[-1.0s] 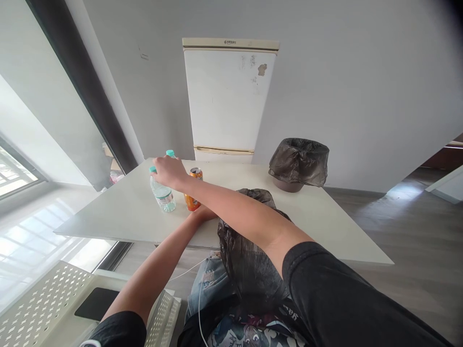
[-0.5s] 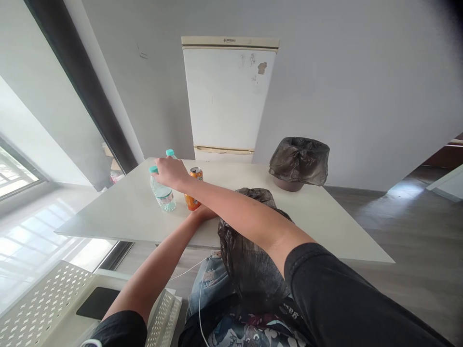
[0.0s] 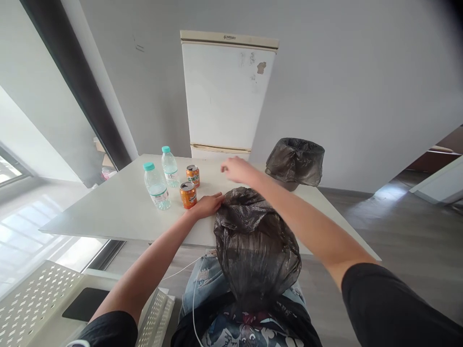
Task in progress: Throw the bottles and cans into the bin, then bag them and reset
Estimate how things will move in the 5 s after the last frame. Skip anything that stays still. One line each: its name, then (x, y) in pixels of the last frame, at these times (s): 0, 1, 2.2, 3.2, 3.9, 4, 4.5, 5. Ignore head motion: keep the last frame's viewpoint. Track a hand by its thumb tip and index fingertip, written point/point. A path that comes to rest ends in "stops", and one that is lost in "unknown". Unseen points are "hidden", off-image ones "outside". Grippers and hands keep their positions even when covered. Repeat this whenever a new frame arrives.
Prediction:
loose black plastic bag: (256, 246) hidden (255, 221) (265, 220) (257, 212) (260, 214) (249, 217) (250, 214)
left hand: (220, 203)/(222, 205) (216, 197)/(221, 197) (219, 191)/(215, 192) (234, 236)/(239, 216) (229, 230)/(232, 211) (243, 217)/(245, 208) (261, 202)/(257, 193) (236, 196)/(232, 187)

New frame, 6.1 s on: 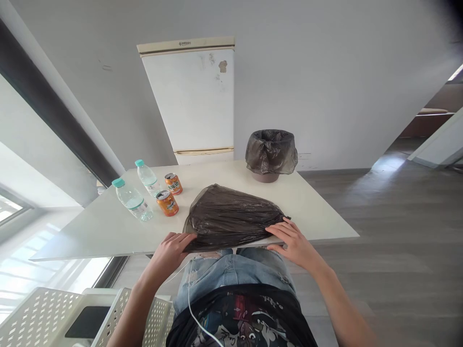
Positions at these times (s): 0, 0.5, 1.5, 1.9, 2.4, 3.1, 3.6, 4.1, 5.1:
loose black plastic bag: (231, 218) (231, 219) (232, 218) (235, 213) (231, 216) (233, 215) (245, 213) (257, 212) (222, 220)
left hand: (187, 249)/(198, 239) (192, 218)/(194, 212) (215, 206)/(218, 192) (240, 222)/(236, 206) (216, 214)/(212, 205) (201, 211)/(203, 202) (202, 213)/(204, 205) (209, 222)/(214, 211) (207, 221)/(213, 215)
right hand: (269, 244)/(263, 230) (279, 219)/(275, 220) (249, 214)/(245, 206) (247, 216)/(247, 205) (247, 218)/(246, 206) (275, 211)/(275, 199) (293, 202)/(297, 204) (310, 197)/(311, 190) (228, 216)/(223, 204)

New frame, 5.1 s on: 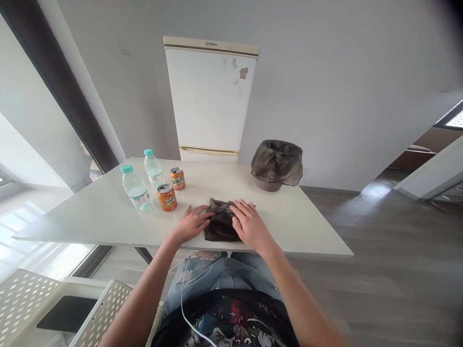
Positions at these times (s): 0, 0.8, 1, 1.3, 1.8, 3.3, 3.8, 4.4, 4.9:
loose black plastic bag: (226, 221) (229, 222) (230, 230) (229, 225) (231, 218) stops
left hand: (209, 220)/(215, 215) (217, 258)/(221, 229) (207, 245)/(217, 237) (209, 219)/(209, 221) (213, 206)/(212, 208) (226, 223)/(230, 208) (237, 230)/(238, 215) (224, 221)/(223, 206) (227, 218)/(226, 205)
right hand: (234, 218)/(229, 205) (237, 256)/(237, 227) (250, 253)/(242, 233) (250, 228)/(246, 223) (243, 220)/(242, 207) (234, 226)/(235, 211) stops

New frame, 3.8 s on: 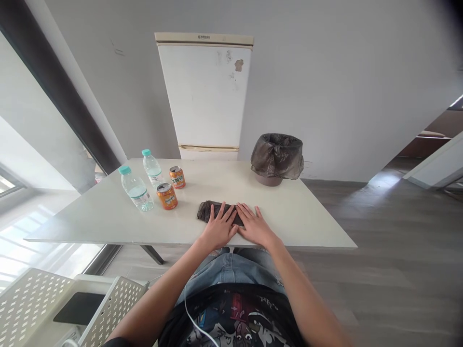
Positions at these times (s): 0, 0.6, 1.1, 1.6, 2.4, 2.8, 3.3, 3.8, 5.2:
loose black plastic bag: (226, 213) (228, 213) (228, 213) (225, 212) (223, 214) (228, 213) (231, 217) (241, 203) (224, 212)
left hand: (237, 226)/(237, 211) (223, 217)/(222, 203) (226, 215)/(225, 202) (236, 216)/(237, 204) (203, 195)/(209, 191) (219, 203)/(223, 199) (224, 210)/(225, 209) (228, 204)/(228, 197) (217, 212)/(215, 207)
right hand: (235, 225)/(236, 207) (232, 224)/(235, 206) (233, 224)/(235, 206) (234, 223)/(235, 206) (233, 224)/(235, 206) (237, 217)/(245, 195) (252, 217)/(254, 217) (248, 209)/(249, 204) (235, 216)/(234, 212)

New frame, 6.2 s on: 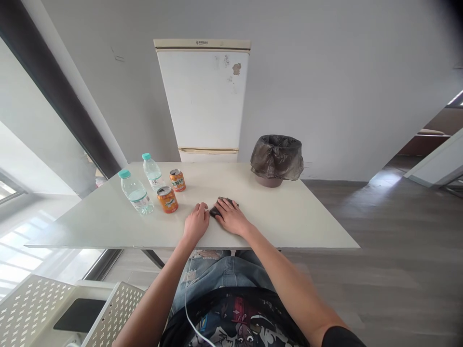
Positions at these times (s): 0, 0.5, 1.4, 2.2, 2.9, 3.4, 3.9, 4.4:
loose black plastic bag: (222, 209) (225, 208) (220, 210) (220, 211) (220, 213) (275, 211) stops
left hand: (206, 211)/(208, 210) (206, 212)/(210, 210) (206, 219)/(215, 221) (204, 218)/(215, 215) (202, 216)/(212, 215) (201, 217)/(212, 216) (206, 218)/(213, 220) (207, 219)/(213, 220)
right hand: (216, 215)/(215, 205) (219, 214)/(219, 202) (211, 212)/(205, 207) (213, 213)/(205, 207) (225, 208)/(228, 205) (288, 208)/(294, 208) (292, 181)/(292, 176) (276, 154)/(271, 150)

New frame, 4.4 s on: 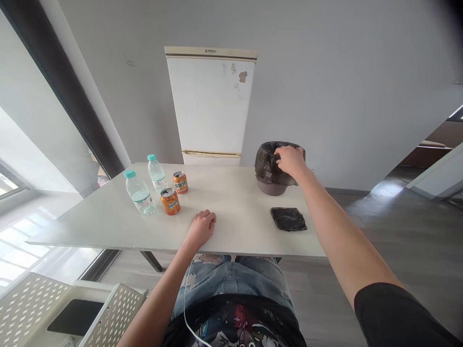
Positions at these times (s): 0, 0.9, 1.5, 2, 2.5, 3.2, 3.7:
small bin with black liner: (277, 168) (220, 182) stops
clear water bottle with teal cap: (140, 194) (140, 194) (140, 194) (140, 194) (120, 149) (223, 165) hidden
right hand: (279, 160)/(274, 156) (229, 177)/(221, 174) (210, 176)/(206, 167) (100, 188)/(98, 173) (121, 131)/(118, 121) (219, 155)/(223, 149) (222, 169)/(221, 165)

